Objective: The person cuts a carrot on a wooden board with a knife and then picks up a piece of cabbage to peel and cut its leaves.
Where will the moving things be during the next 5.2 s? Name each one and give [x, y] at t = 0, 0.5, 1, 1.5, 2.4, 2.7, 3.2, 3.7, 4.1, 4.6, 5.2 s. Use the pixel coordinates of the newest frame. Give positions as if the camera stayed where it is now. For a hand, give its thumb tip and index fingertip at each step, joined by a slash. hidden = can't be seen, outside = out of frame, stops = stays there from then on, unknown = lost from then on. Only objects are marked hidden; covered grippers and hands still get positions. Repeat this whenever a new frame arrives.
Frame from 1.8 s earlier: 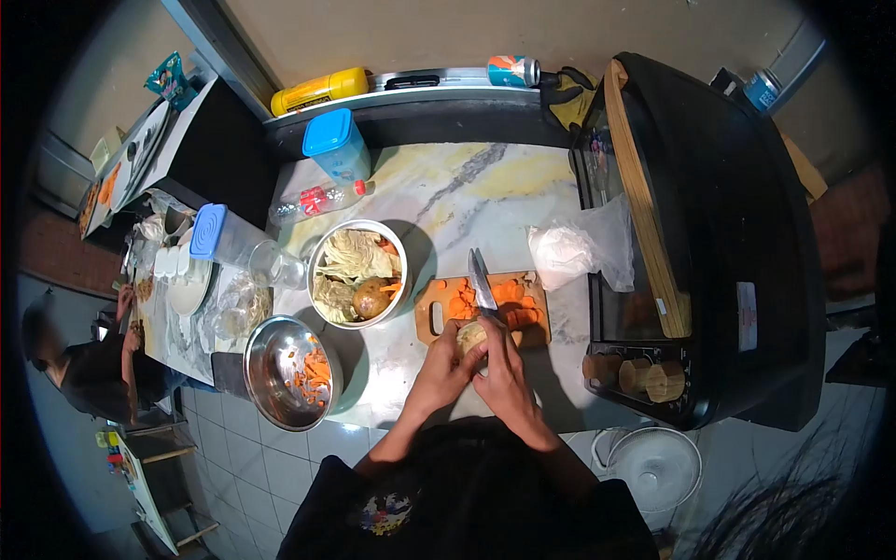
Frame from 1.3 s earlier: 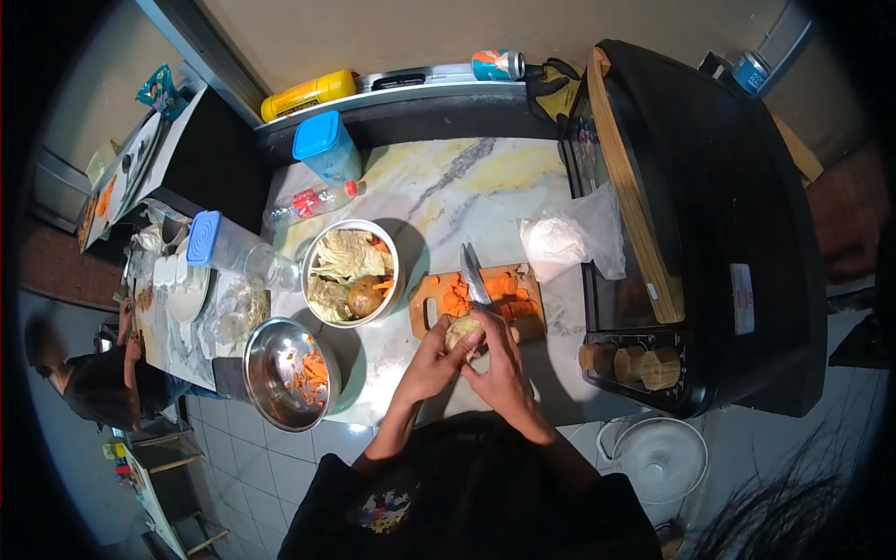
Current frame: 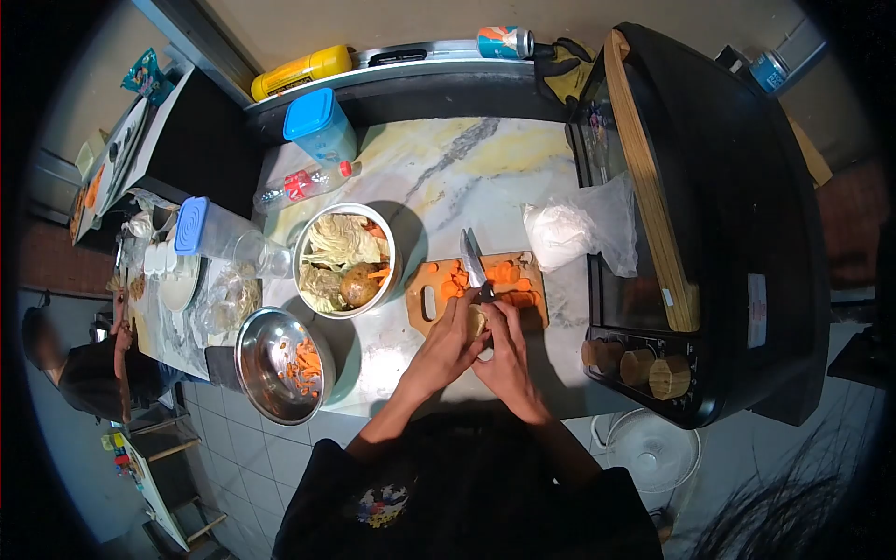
pale cabbage wedge: [475, 323] [464, 327] [461, 339] [467, 338] [463, 329] [459, 336] [439, 330] [438, 328] [445, 328] [473, 326] [484, 319]
steel kitchen knife: [479, 279] [479, 279] [479, 279] [479, 279] [479, 279] [479, 279] [488, 301] [489, 303] [496, 302] stops
left hand: [486, 337]/[476, 290] [472, 363]/[476, 297] [466, 370]/[473, 306] [473, 371]/[481, 308] [478, 355]/[472, 295] [475, 354]/[470, 309] [460, 344]/[447, 309] [458, 341]/[444, 304] [463, 341]/[450, 305] [485, 342]/[477, 301] [488, 335]/[484, 293]
right hand: [476, 345]/[484, 304] [466, 353]/[479, 304] [468, 362]/[480, 317] [475, 361]/[484, 317] [477, 365]/[481, 328] [474, 369]/[476, 332] [505, 354]/[521, 345] [501, 356]/[520, 354] [496, 349]/[508, 343] stops

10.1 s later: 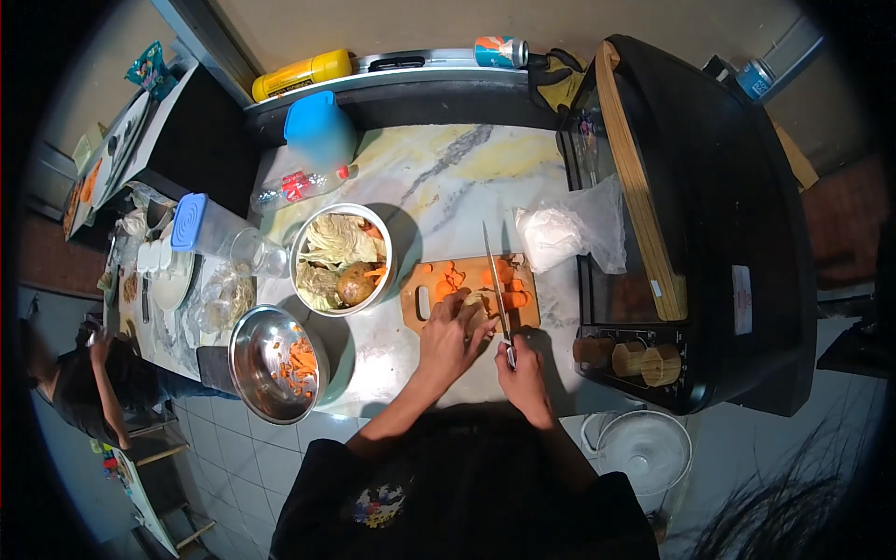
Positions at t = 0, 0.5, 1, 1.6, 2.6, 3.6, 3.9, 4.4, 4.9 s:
pale cabbage wedge: [475, 312] [473, 314] [433, 319] [438, 322] [460, 338] stops
steel kitchen knife: [498, 295] [506, 293] [482, 298] [480, 297] stops
left hand: [492, 328]/[479, 305] [484, 327]/[471, 300] [426, 312]/[444, 293] [424, 312]/[452, 297] [463, 360]/[455, 308] [464, 339]/[465, 315] [462, 333]/[464, 323] [459, 329]/[463, 321] [459, 325]/[463, 327]
right hand: [498, 349]/[504, 349] [504, 346]/[511, 347] [485, 348]/[500, 341] [493, 354]/[506, 340] [473, 332]/[470, 317] [469, 342]/[471, 325] [470, 339]/[472, 324] [482, 333]/[476, 323] [484, 332]/[488, 330]

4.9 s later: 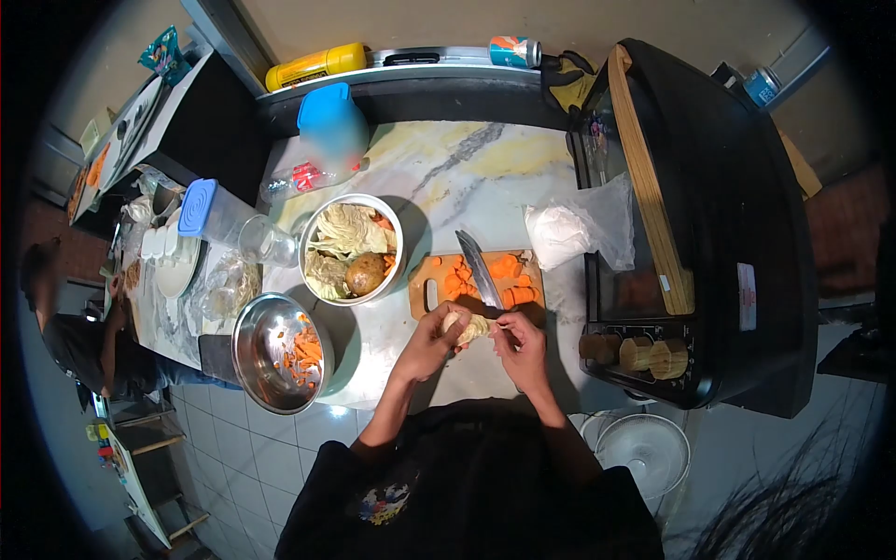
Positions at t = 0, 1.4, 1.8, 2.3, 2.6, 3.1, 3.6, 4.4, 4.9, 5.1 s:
pale cabbage wedge: [466, 328] [454, 328] [445, 335] [446, 341] [444, 339] [432, 339] [441, 333] [408, 319] [407, 309] [431, 311]
left hand: [468, 318]/[471, 320] [449, 320]/[461, 316] [449, 334]/[460, 324] [453, 341]/[459, 334] [455, 345]/[455, 336] [450, 341]/[440, 330] [466, 336]/[463, 324] [416, 327]/[410, 310] [414, 315]/[407, 298] [438, 323]/[433, 300]
right hand: [492, 325]/[496, 324] [484, 322]/[480, 309] [472, 318]/[465, 305] [476, 327]/[479, 326] [477, 326]/[486, 319] [468, 336]/[455, 318] [478, 322]/[467, 301] [398, 223]/[403, 226] [415, 282]/[398, 253] [444, 325]/[428, 281]

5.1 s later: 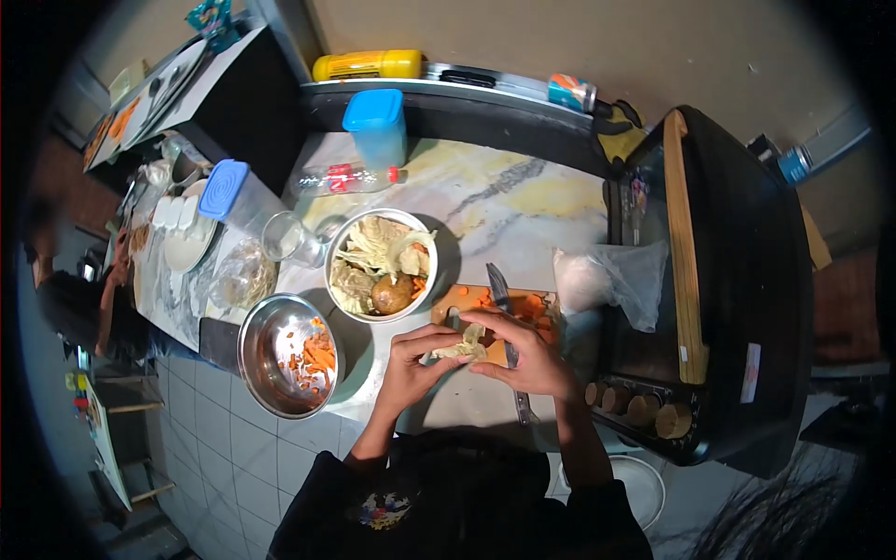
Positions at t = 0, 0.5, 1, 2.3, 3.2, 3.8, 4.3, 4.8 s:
pale cabbage wedge: [461, 346] [476, 353] [478, 350] [497, 355] [502, 352] [499, 352] [505, 350] [506, 350]
left hand: [464, 357]/[463, 334] [477, 357]/[478, 338] [486, 352]/[479, 329] [499, 371]/[500, 341] [498, 370]/[504, 334] [492, 370]/[502, 339] [498, 368]/[506, 333] [503, 367]/[512, 331]
right hand: [473, 362]/[466, 319] [498, 362]/[503, 348] [490, 379]/[499, 346] [500, 365]/[507, 345] [502, 363]/[513, 344] [505, 366]/[516, 347] [518, 367]/[525, 351] [514, 387]/[533, 379]

